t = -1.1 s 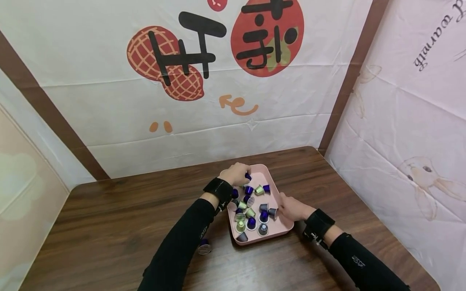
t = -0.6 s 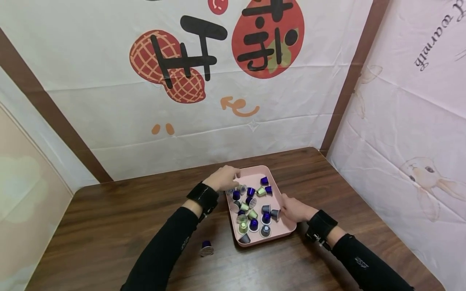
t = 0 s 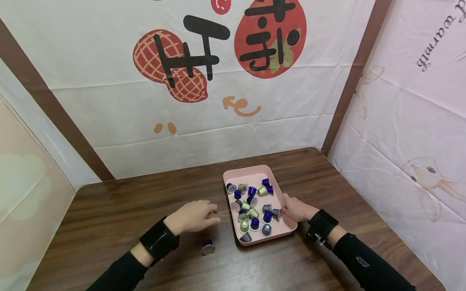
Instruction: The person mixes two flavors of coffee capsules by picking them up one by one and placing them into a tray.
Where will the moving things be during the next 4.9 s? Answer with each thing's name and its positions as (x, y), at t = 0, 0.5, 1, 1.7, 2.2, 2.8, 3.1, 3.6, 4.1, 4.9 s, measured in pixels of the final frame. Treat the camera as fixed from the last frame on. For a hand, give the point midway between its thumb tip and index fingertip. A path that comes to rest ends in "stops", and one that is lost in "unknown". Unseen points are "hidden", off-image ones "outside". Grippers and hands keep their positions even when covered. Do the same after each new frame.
blue coffee capsule: (208, 247) (208, 245) (209, 246) (206, 231) (219, 210) (240, 190) (244, 184) (249, 178) (253, 175) (252, 184)
left hand: (209, 217) (205, 245) (203, 249) (201, 234) (215, 211) (235, 192) (239, 186) (244, 179) (248, 175) (218, 191)

